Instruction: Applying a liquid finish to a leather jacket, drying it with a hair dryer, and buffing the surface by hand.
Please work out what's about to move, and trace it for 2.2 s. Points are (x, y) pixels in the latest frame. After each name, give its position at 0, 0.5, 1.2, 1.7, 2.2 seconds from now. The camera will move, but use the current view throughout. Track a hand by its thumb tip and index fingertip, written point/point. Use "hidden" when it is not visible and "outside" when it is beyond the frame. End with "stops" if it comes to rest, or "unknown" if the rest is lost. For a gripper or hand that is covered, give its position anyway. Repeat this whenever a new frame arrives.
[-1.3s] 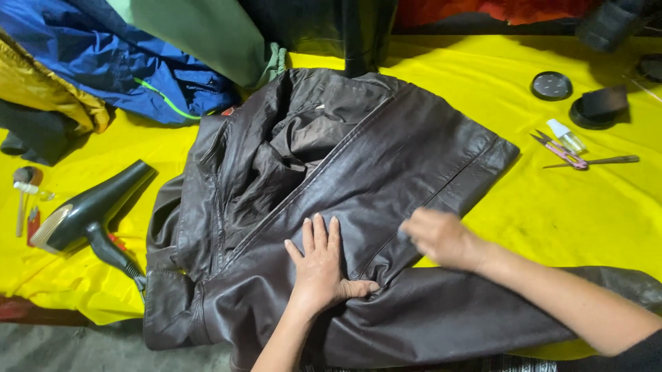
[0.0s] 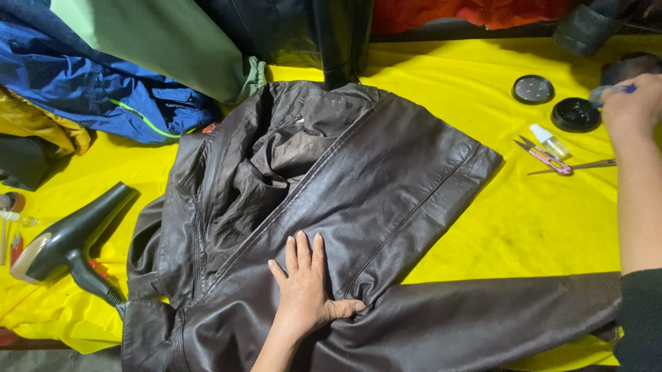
black sponge pad: (627, 70) (594, 93) (568, 94) (591, 73) (380, 255)
gray polish applicator with blue handle: (604, 94) (583, 113) (573, 117) stops
right hand: (605, 88)/(616, 87) (575, 114)/(597, 104) (571, 114)/(575, 111) (584, 78)/(595, 82) (398, 241)/(384, 224)

